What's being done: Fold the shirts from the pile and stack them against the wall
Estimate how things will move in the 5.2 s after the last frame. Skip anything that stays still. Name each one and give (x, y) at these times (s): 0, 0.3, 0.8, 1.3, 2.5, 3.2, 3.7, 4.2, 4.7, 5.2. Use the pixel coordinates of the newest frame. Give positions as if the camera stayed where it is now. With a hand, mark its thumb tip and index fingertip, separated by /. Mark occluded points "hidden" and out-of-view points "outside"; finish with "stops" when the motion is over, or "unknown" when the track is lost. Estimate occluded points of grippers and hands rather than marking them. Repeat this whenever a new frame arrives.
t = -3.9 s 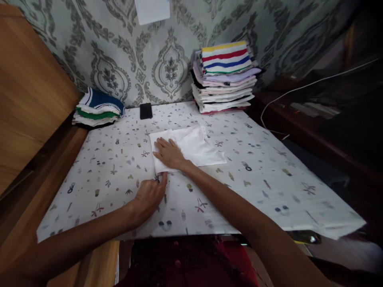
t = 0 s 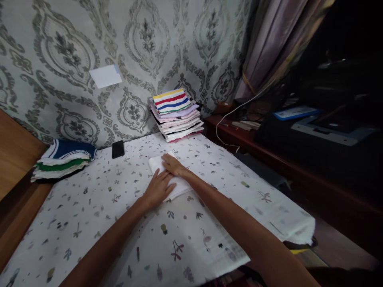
plain white shirt: (171, 177) (169, 178) (169, 178) (168, 177) (174, 178) (195, 147) (197, 143) stops
left hand: (173, 181)/(175, 175) (149, 160)/(150, 159) (153, 158)/(152, 160) (152, 168)/(152, 171) unknown
right hand: (162, 162)/(159, 158) (162, 163)/(160, 157) (161, 164)/(160, 159) (160, 165)/(160, 158) (162, 161)/(160, 157) (211, 140)/(212, 140) (207, 137)/(206, 132) (183, 156)/(183, 152) (164, 180)/(163, 174) (162, 178)/(161, 174)

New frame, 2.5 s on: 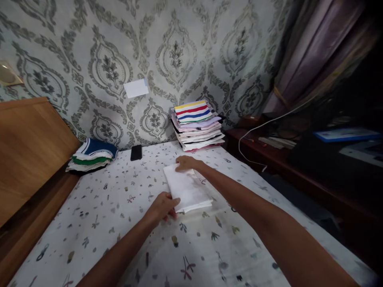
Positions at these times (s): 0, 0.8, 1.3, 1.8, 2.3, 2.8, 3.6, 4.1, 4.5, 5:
plain white shirt: (188, 189) (213, 160) (216, 157) stops
blue and white spider-print shirt: (97, 149) (97, 149) (97, 149) (100, 149) (100, 148) (97, 154) (91, 202) (117, 194) (155, 205) (154, 204)
right hand: (177, 170)/(176, 165) (233, 155)/(233, 155) (228, 151)/(227, 146) (199, 167)/(200, 164) (178, 189)/(177, 183) (176, 187)/(176, 182) (135, 205)/(132, 208) (132, 204)/(136, 207) (191, 213)/(193, 217) (187, 231)/(192, 237)

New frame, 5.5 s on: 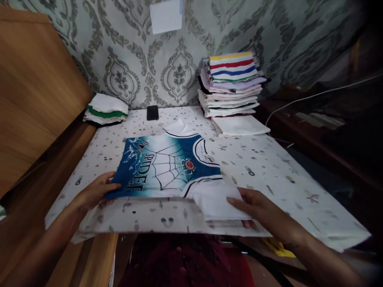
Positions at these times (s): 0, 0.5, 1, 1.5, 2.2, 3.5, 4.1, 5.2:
blue and white spider-print shirt: (169, 167) (165, 168) (162, 167) (162, 170) (163, 175) (167, 170) (163, 172) (164, 176)
left hand: (125, 185)/(124, 180) (125, 142)/(123, 142) (126, 134)/(122, 134) (125, 140)/(125, 138) (153, 154)/(150, 144) (172, 183)/(178, 179) (165, 196)/(171, 189) (136, 145)/(137, 138)
right hand: (224, 197)/(231, 205) (139, 200)/(138, 195) (123, 192)/(125, 194) (118, 204)/(119, 202) (181, 147)/(187, 137) (193, 196)/(188, 183) (196, 209)/(196, 214) (181, 127)/(180, 124)

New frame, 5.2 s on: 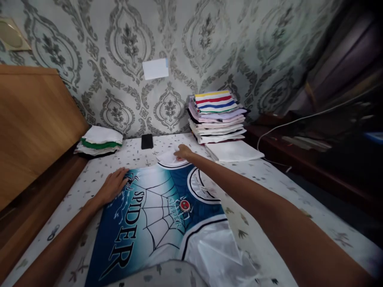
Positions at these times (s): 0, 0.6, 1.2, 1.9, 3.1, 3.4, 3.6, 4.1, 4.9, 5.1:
left hand: (128, 178)/(129, 170) (120, 173)/(119, 174) (116, 189)/(119, 188) (115, 179)/(118, 177) (169, 182)/(173, 183) (177, 180)/(177, 177) (184, 186)/(180, 172) (153, 184)/(148, 169) (113, 185)/(117, 185) (123, 181)/(125, 177)
right hand: (175, 156)/(174, 152) (180, 149)/(181, 149) (197, 192)/(192, 191) (193, 162)/(194, 167) (198, 182)/(198, 184) (194, 172)/(191, 169) (184, 172)/(181, 164) (172, 176)/(169, 166) (164, 175)/(161, 176) (158, 177)/(157, 172)

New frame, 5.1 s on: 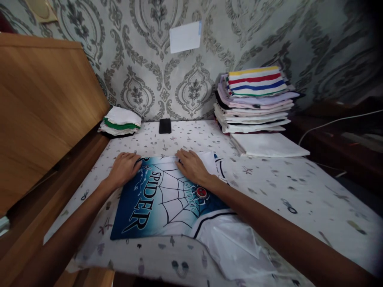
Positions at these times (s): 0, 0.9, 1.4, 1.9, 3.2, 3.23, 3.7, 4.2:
blue and white spider-print shirt: (174, 197) (174, 198) (174, 197) (175, 197) (178, 196) (178, 196) (181, 196) (179, 183)
left hand: (143, 162)/(143, 158) (146, 169)/(142, 156) (146, 168)/(141, 156) (146, 168)/(141, 156) (126, 226)/(130, 220) (126, 226)/(130, 220) (131, 223)/(134, 223) (139, 190)/(134, 190)
right hand: (177, 163)/(175, 158) (170, 172)/(167, 161) (178, 166)/(178, 152) (201, 162)/(201, 152) (268, 253)/(257, 250) (269, 253)/(260, 250) (270, 258)/(260, 255) (244, 185)/(237, 184)

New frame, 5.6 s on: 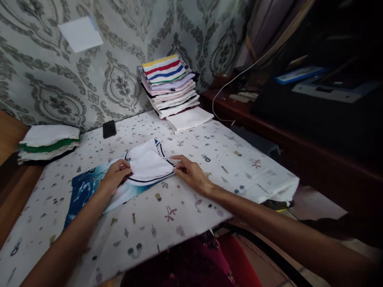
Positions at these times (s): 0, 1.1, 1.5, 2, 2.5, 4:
left hand: (135, 168)/(129, 166) (163, 185)/(170, 170) (163, 191)/(166, 172) (136, 182)/(136, 177) (138, 189)/(138, 185) (84, 223)/(78, 226)
right hand: (174, 169)/(170, 159) (179, 175)/(170, 164) (174, 175)/(171, 168) (173, 174)/(170, 166) (176, 177)/(172, 174) (136, 187)/(132, 179)

